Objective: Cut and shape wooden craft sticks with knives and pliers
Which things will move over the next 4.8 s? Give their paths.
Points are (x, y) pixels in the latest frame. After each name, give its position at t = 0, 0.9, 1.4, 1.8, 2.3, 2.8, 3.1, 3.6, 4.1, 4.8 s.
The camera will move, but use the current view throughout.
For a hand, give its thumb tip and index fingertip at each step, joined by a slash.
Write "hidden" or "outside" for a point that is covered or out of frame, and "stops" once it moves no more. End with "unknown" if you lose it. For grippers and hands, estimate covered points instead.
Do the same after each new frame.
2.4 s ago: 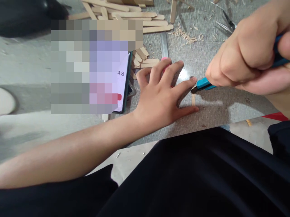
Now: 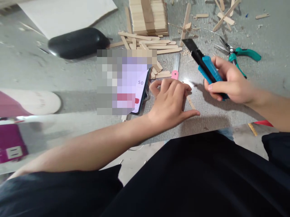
blue and black utility knife: (208, 70) (215, 72) (212, 93) (218, 70) (214, 91) (211, 94) (211, 96) (212, 100) (217, 107) (220, 104)
wooden craft stick: (191, 102) (193, 111) (189, 104) (188, 91) (186, 88) (189, 91) (189, 92) stops
left hand: (197, 112)/(188, 93) (196, 109)/(189, 110) (190, 104)/(189, 101) (187, 95)/(188, 102) (184, 96)/(189, 94) (187, 98)/(193, 97) (186, 100)/(193, 97) (187, 100)/(192, 104) (187, 100)/(194, 100) (188, 101)/(195, 97)
right hand: (202, 88)/(210, 74) (197, 98)/(215, 88) (197, 107)/(211, 99) (209, 77)/(209, 84) (200, 98)/(199, 98) (196, 95)/(190, 98) (196, 96)/(193, 99) (195, 99)/(199, 104) (190, 97)/(206, 106) (186, 99)/(210, 105)

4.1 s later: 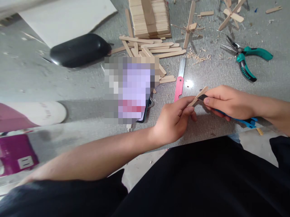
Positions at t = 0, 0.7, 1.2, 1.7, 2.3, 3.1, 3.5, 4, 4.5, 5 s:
blue and black utility knife: (226, 113) (230, 111) (226, 111) (218, 104) (215, 103) (218, 99) (212, 98) (208, 97) (209, 98) (211, 97)
left hand: (194, 106)/(200, 104) (194, 106)/(202, 102) (194, 105)/(201, 100) (194, 105)/(201, 100) (195, 107)/(201, 103) (193, 104)/(201, 96) (195, 106)/(201, 97) (196, 109)/(201, 102) (196, 110)/(204, 103) (197, 106)/(204, 99)
right hand: (197, 103)/(214, 111) (193, 105)/(218, 111) (198, 103)/(213, 111) (202, 99)/(213, 109) (197, 99)/(210, 103) (197, 98)/(214, 107) (198, 97)/(210, 100) (198, 99)/(211, 101) (199, 100)/(210, 101) (199, 99)/(212, 99)

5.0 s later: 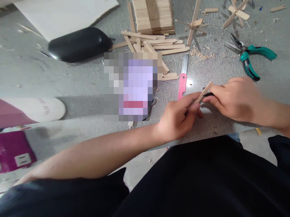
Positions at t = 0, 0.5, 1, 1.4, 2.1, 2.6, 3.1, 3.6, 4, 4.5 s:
blue and black utility knife: (213, 95) (211, 96) (214, 102) (213, 95) (211, 97) (213, 98) (212, 96) (211, 96) (209, 96) (212, 101)
left hand: (200, 104)/(207, 97) (199, 108)/(207, 99) (197, 105)/(207, 94) (199, 105)/(207, 93) (198, 107)/(210, 95) (199, 102)/(205, 91) (200, 105)/(206, 92) (199, 106)/(206, 92) (200, 107)/(210, 93) (199, 104)/(207, 87)

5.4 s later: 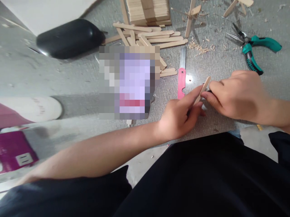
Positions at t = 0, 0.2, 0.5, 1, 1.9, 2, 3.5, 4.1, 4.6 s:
blue and black utility knife: (211, 92) (210, 93) (215, 98) (213, 87) (231, 88) (231, 89) (232, 83) (220, 93) (213, 91)
wooden craft stick: (201, 92) (203, 93) (200, 91) (200, 90) (208, 98) (207, 99) (205, 98) (203, 93) (203, 90)
left hand: (200, 105)/(207, 85) (199, 105)/(208, 87) (201, 102)/(208, 86) (200, 102)/(206, 86) (203, 112)/(213, 101) (205, 110)/(211, 107) (200, 100)/(203, 99) (204, 100)/(207, 90) (204, 102)/(206, 91)
right hand: (203, 93)/(214, 94) (202, 94)/(213, 96) (201, 97)/(216, 100) (201, 94)/(217, 93) (210, 87)/(215, 94) (208, 89)/(214, 94) (211, 92)/(217, 90) (208, 93)/(211, 93) (208, 92)/(212, 92)

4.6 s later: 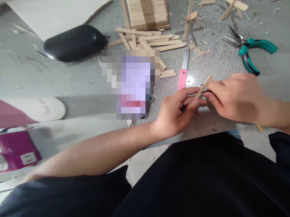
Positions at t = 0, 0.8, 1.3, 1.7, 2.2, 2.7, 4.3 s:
blue and black utility knife: (211, 92) (213, 94) (213, 89) (212, 89) (212, 89) (238, 62) (240, 58)
wooden craft stick: (201, 90) (203, 90) (200, 87) (201, 87) (201, 87) (209, 107) (198, 94)
left hand: (202, 102)/(204, 92) (199, 104)/(203, 89) (197, 102)/(200, 86) (199, 104)/(202, 87) (198, 104)/(201, 87) (202, 113)/(207, 113) (196, 109)/(200, 107)
right hand: (206, 93)/(211, 93) (202, 93)/(212, 95) (201, 92)/(216, 96) (202, 90)/(213, 92) (201, 90)/(214, 91) (233, 66)/(237, 65) (223, 72)/(231, 33)

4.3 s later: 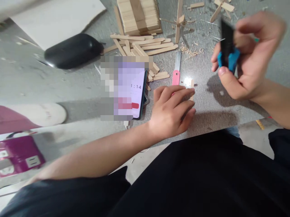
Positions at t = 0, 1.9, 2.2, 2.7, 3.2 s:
blue and black utility knife: (228, 57) hidden (231, 102) (231, 107) (235, 107)
wooden craft stick: (192, 94) (203, 100) stops
left hand: (191, 109)/(194, 106) (201, 131)/(210, 105) stops

